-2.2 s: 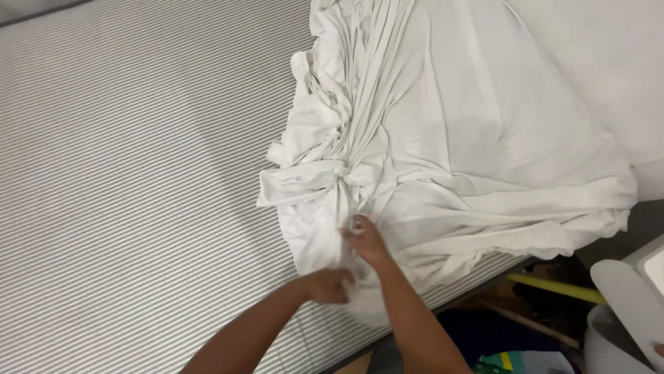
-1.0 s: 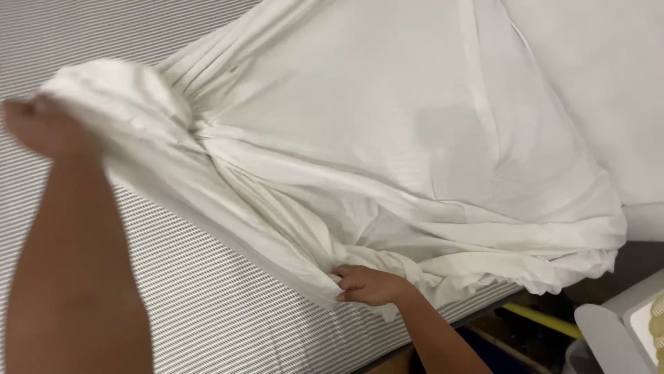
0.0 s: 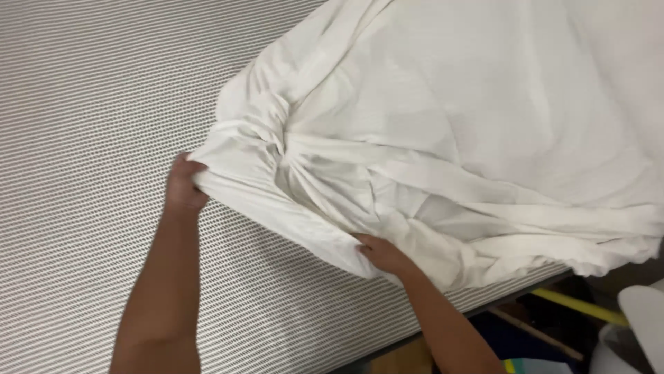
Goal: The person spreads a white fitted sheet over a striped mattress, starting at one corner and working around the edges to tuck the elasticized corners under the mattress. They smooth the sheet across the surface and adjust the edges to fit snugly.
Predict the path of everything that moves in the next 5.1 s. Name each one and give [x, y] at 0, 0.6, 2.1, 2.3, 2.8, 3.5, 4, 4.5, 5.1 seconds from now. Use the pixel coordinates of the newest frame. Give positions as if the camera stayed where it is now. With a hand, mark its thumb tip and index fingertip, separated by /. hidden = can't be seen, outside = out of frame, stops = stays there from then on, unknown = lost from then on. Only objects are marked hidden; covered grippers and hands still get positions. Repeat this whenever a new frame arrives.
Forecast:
white fitted sheet: [436, 145] [423, 168] [409, 154] [405, 155] [412, 152] [432, 158] [430, 179] [387, 162] [392, 171]
left hand: [204, 168]/[197, 153] [230, 217]/[223, 198] [169, 248]/[157, 227] [202, 216]/[186, 182] [213, 189]/[226, 164] [255, 262]/[268, 256] [260, 181]/[273, 180] [89, 76]/[90, 70] [207, 197]/[207, 179]
right hand: [357, 250]/[354, 236] [336, 297]/[325, 293] [328, 312]/[336, 312] [324, 310]/[330, 293] [334, 300]/[351, 274] [297, 166]/[307, 156] [208, 275]/[203, 259] [228, 258]/[227, 246] [257, 288]/[261, 282]

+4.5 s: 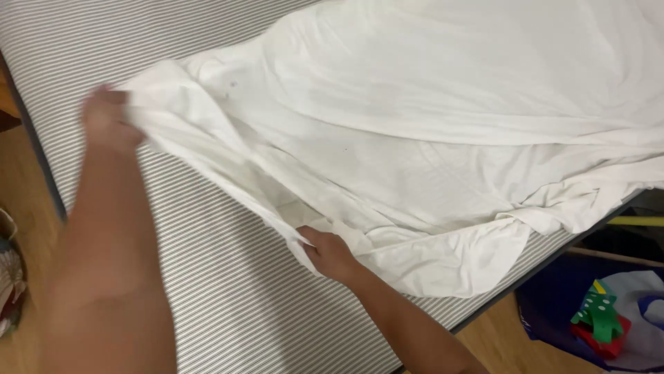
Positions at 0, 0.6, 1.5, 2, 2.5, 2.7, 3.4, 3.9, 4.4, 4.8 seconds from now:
white fitted sheet: [436, 130] [429, 142] [419, 153] [428, 164] [414, 177] [403, 184] [355, 220] [333, 230] [329, 244] [303, 263]
left hand: [131, 91]/[130, 85] [248, 199]/[246, 182] [211, 232]/[206, 214] [364, 262]/[387, 252] [233, 259]/[238, 252] [200, 264]/[204, 250] [173, 314]/[195, 296] [136, 318]/[138, 296] [132, 318]/[83, 291] [134, 342]/[144, 330]
right hand: [300, 247]/[293, 237] [320, 275]/[321, 270] [429, 294]/[434, 286] [392, 309]/[390, 296] [369, 310]/[375, 308] [345, 315]/[348, 311] [297, 355]/[286, 340] [286, 364]/[283, 362] outside/[282, 373] outside

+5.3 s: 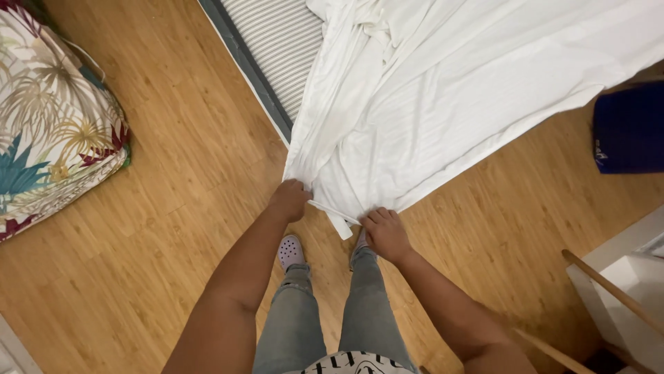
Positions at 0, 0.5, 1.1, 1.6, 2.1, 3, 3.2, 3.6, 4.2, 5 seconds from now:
white fitted sheet: [425, 78] [434, 88] [431, 94] [438, 92] [440, 89] [455, 35] [455, 13] outside outside outside
left hand: [299, 203]/[309, 199] [305, 198]/[314, 185] [312, 177]/[315, 168] [332, 189]/[317, 179] [329, 177]/[324, 174] [287, 149]/[290, 131] [270, 145]/[273, 129] [242, 145]/[251, 127] [158, 49]/[174, 33] outside
right hand: [369, 232]/[362, 220] [372, 231]/[372, 214] [362, 221]/[370, 203] [404, 211]/[406, 206] [416, 197]/[416, 197] [395, 195]/[400, 193] [355, 156]/[362, 159] [307, 74]/[326, 54] [314, 17]/[331, 3] outside

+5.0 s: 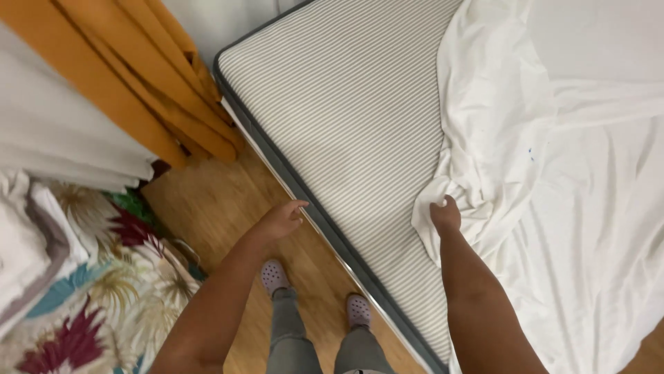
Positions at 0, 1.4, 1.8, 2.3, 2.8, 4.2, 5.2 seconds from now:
white fitted sheet: [555, 182] [455, 157] [435, 161] [444, 164] [423, 162] [419, 146] [424, 155]
left hand: [301, 220]/[307, 204] [315, 120]/[329, 111] [291, 103]/[296, 90] [351, 90]/[353, 96] [275, 81]/[273, 85] [285, 96]/[289, 98] [276, 105]/[280, 107]
right hand: [432, 204]/[447, 196] [286, 149]/[294, 142] [289, 150]/[293, 150] [283, 163]/[288, 162] [278, 157]/[280, 135] [287, 120]/[287, 110] [270, 152]/[276, 149]

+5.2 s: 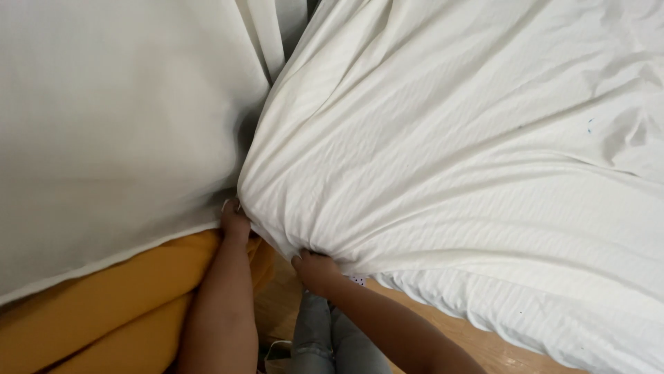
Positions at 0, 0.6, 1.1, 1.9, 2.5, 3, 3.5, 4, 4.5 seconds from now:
white fitted sheet: [462, 161] [452, 145] [452, 142] [453, 163] [447, 174] [466, 197] [481, 204] [487, 188] [485, 181]
left hand: [238, 200]/[242, 197] [257, 116]/[255, 102] [246, 113]/[245, 116] [215, 184]/[205, 180] [223, 237]/[224, 237] [215, 258]/[222, 258] [369, 289]/[362, 281] [381, 272]/[378, 271] [395, 274]/[393, 274]
right hand: [299, 272]/[299, 261] [307, 212]/[309, 192] [315, 218]/[313, 211] [340, 272]/[340, 249] [365, 302]/[348, 288] [432, 312]/[431, 298] [461, 305]/[457, 296] [479, 297]/[476, 288] [483, 303]/[482, 296]

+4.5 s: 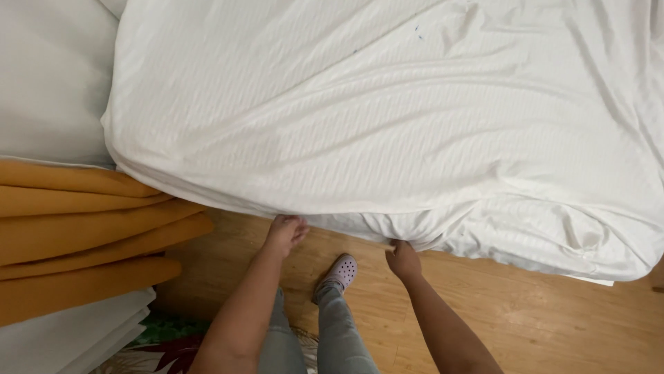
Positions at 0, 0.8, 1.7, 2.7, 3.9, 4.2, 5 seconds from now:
white fitted sheet: [389, 125] [388, 137] [397, 138] [388, 142] [397, 133] [402, 138] [418, 125]
left hand: [299, 221]/[299, 221] [320, 214]/[320, 211] [337, 231]/[336, 234] [335, 223]/[335, 232] [325, 231]/[324, 248] [241, 190]/[231, 193] [208, 208]/[195, 188]
right hand: [392, 249]/[394, 244] [411, 240]/[409, 229] [456, 271]/[456, 276] [545, 271]/[544, 281] [529, 281]/[540, 286] [414, 226]/[427, 224] [340, 210]/[349, 197]

